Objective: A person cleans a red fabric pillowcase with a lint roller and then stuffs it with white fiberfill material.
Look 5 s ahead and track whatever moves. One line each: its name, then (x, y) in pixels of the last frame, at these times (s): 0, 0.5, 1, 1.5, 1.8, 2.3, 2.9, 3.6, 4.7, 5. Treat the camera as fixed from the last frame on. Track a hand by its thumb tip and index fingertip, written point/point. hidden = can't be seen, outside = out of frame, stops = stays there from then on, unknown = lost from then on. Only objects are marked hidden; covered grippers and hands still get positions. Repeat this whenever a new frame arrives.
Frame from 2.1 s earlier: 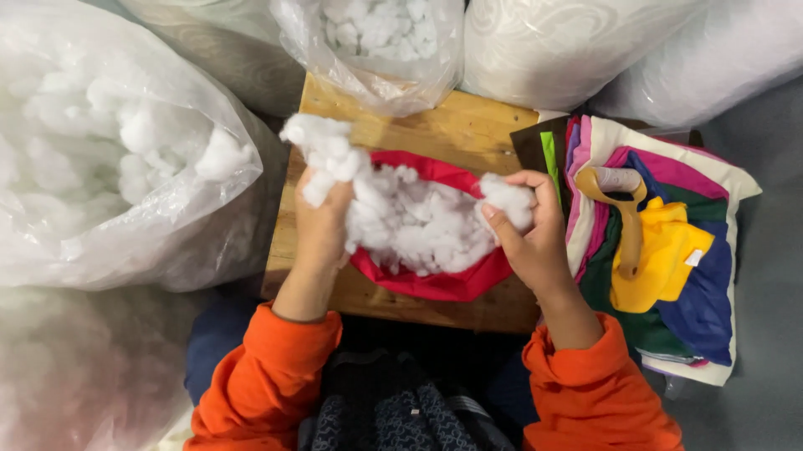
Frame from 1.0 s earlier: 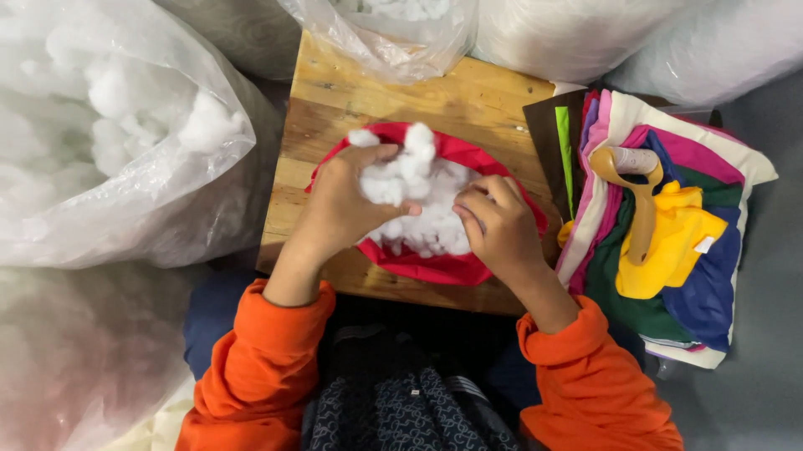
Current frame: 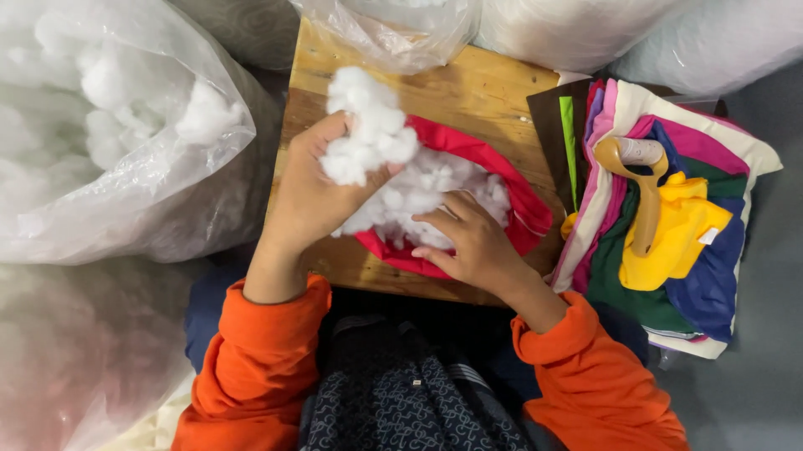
white fiberfill clump: (366, 130) (378, 135) (403, 147) (423, 181) (348, 147) (325, 138) (417, 176) (321, 128) (421, 166) (446, 183)
left hand: (410, 163)/(390, 145) (416, 167)/(395, 155) (426, 185)/(408, 146) (424, 205)/(432, 171) (384, 157)/(371, 134) (362, 134)/(350, 120) (442, 192)/(446, 155) (337, 125)/(330, 113) (450, 187)/(430, 123) (467, 199)/(466, 158)
right hand: (413, 248)/(417, 222) (407, 244)/(406, 224) (470, 192)/(461, 185) (498, 199)/(491, 178) (424, 224)/(435, 180) (411, 237)/(400, 215) (507, 182)/(501, 170) (451, 186)/(457, 173) (454, 233)/(469, 153) (477, 198)/(482, 178)

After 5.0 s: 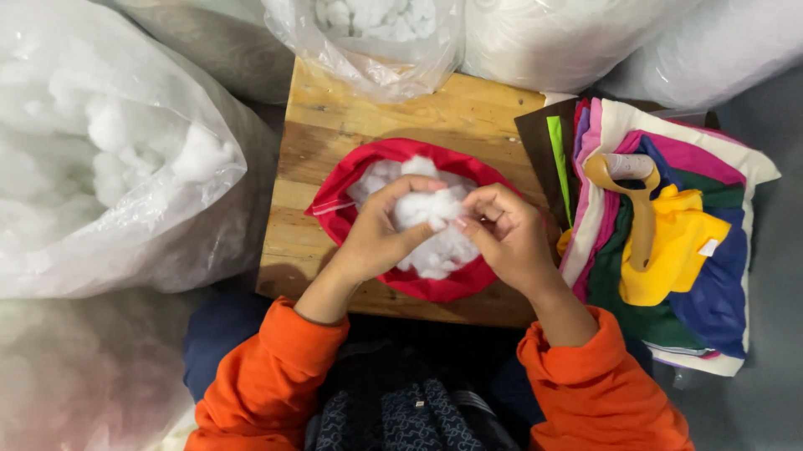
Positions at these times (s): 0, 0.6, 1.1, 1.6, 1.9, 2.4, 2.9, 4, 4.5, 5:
white fiberfill clump: (428, 208) (444, 230) (383, 178) (417, 197) (352, 163) (373, 165) (361, 159) (440, 226) (352, 164) (377, 165)
left hand: (448, 222)/(445, 183) (446, 252)/(421, 150) (398, 190)/(391, 146) (427, 198)/(423, 183) (361, 156)/(346, 140) (367, 150)/(368, 148) (380, 156)/(376, 147) (451, 242)/(443, 219) (366, 168)/(374, 165) (378, 178)/(366, 140)
right hand: (460, 220)/(464, 201) (438, 223)/(436, 210) (426, 246)/(431, 216) (416, 260)/(438, 188) (472, 209)/(462, 202) (425, 230)/(434, 202) (468, 225)/(469, 204) (452, 239)/(448, 211) (503, 191)/(500, 174) (447, 245)/(456, 211)

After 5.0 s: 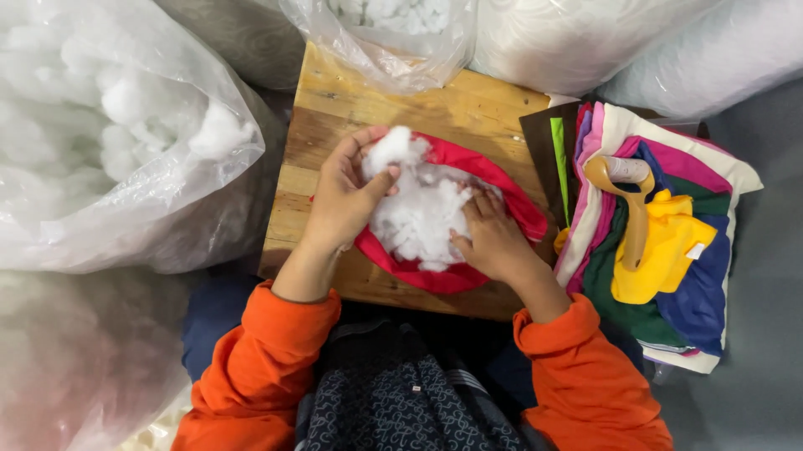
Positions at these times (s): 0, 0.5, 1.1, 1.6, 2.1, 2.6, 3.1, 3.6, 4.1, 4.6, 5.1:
white fiberfill clump: (394, 153) (452, 202) hidden hidden hidden hidden hidden hidden hidden hidden hidden
left hand: (395, 166)/(384, 128) (447, 214)/(461, 190) (404, 247)/(438, 179) (379, 191)/(395, 174) (416, 213)/(425, 189) (391, 213)/(401, 173) (401, 240)/(411, 188) (404, 239)/(418, 187) (442, 258)/(439, 189) (396, 203)/(397, 203) (395, 201)/(409, 170)
right hand: (452, 238)/(462, 204) (440, 237)/(466, 166) (442, 223)/(428, 197) (446, 232)/(439, 207) (444, 266)/(419, 226) (425, 233)/(420, 198) (426, 260)/(423, 214) (425, 252)/(418, 219) (457, 227)/(445, 194) (459, 194)/(462, 169) (433, 219)/(431, 181)

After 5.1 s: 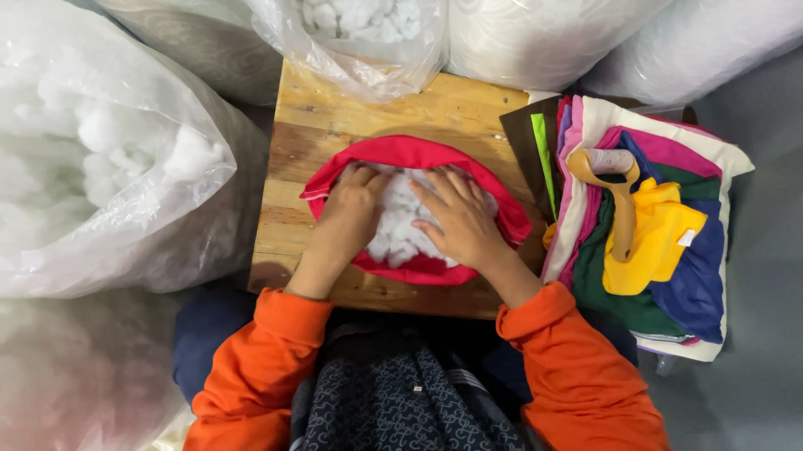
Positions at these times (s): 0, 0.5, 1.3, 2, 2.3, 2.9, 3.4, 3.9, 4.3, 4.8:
red fabric pillowcase: (414, 209) (414, 209) (414, 209) (426, 209) (428, 202) (428, 193) (444, 209) (435, 180) (444, 197) (434, 217)
left hand: (379, 208)/(390, 177) (371, 223)/(372, 206) (391, 214)/(411, 188) (334, 178)/(327, 173) (307, 160)/(346, 171) (344, 162)/(338, 144) (348, 174)/(353, 168) (307, 175)/(297, 157) (388, 214)/(391, 179) (414, 194)/(413, 180)
right hand: (416, 224)/(411, 186) (407, 248)/(401, 226) (440, 213)/(442, 197) (516, 192)/(506, 209) (521, 183)/(504, 185) (514, 199)/(518, 180) (549, 173)/(547, 172) (585, 197)/(568, 198) (548, 195)/(536, 156) (467, 277)/(451, 250)

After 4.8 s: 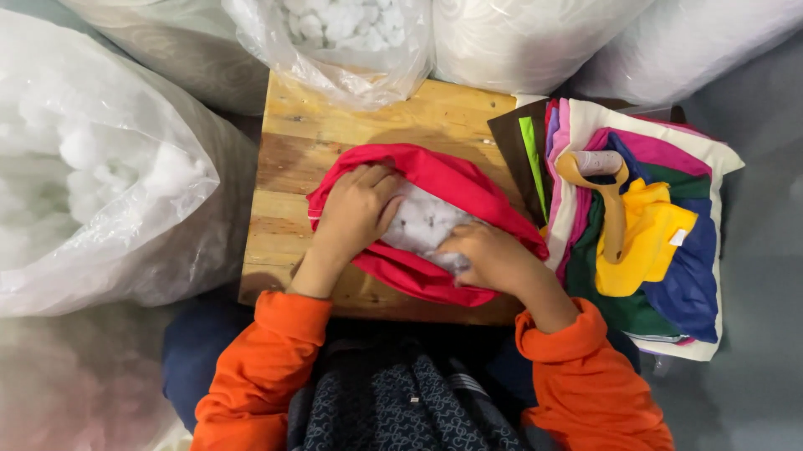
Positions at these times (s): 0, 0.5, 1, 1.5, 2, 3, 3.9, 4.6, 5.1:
white fiberfill clump: (173, 172) (173, 172) (173, 172) (173, 172) (173, 172) (173, 172) (173, 172) (63, 159) (102, 148)
left hand: (401, 200)/(400, 186) (410, 234)/(418, 220) (423, 246)/(421, 234) (429, 260)/(434, 197) (390, 268)/(402, 208) (403, 260)/(410, 216) (299, 185)/(291, 176) (139, 195)/(56, 164) (162, 185)/outside
right hand: (457, 282)/(440, 255) (452, 195)/(445, 179) (447, 228)/(446, 218) (457, 248)/(443, 216) (453, 266)/(444, 201) (439, 246)/(428, 214) (371, 253)/(361, 234) (73, 148)/(53, 152) (126, 133)/(87, 137)

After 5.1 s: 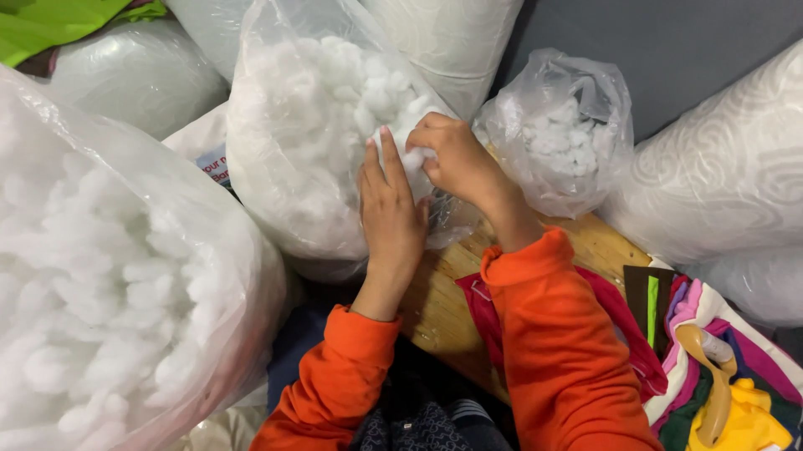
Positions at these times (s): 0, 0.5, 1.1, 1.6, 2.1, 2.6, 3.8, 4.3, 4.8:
white fiberfill clump: (417, 163) (473, 180) (473, 192) (631, 332) (627, 326) (566, 267) (571, 297) (576, 315) (573, 282)
left hand: (429, 204)/(379, 133) (452, 185)/(467, 139) (485, 195)/(478, 157) (666, 398)/(679, 313) (633, 343)/(652, 318) (599, 279)/(604, 270) (584, 315)/(588, 291) (596, 339)/(604, 318) (594, 304)/(603, 270)
right hand: (430, 160)/(406, 150) (474, 197)/(473, 178) (454, 167)/(449, 152) (626, 306)/(627, 289) (631, 353)/(647, 321) (613, 337)/(608, 311) (575, 334)/(577, 313) (601, 341)/(602, 331) (564, 351)/(578, 317)

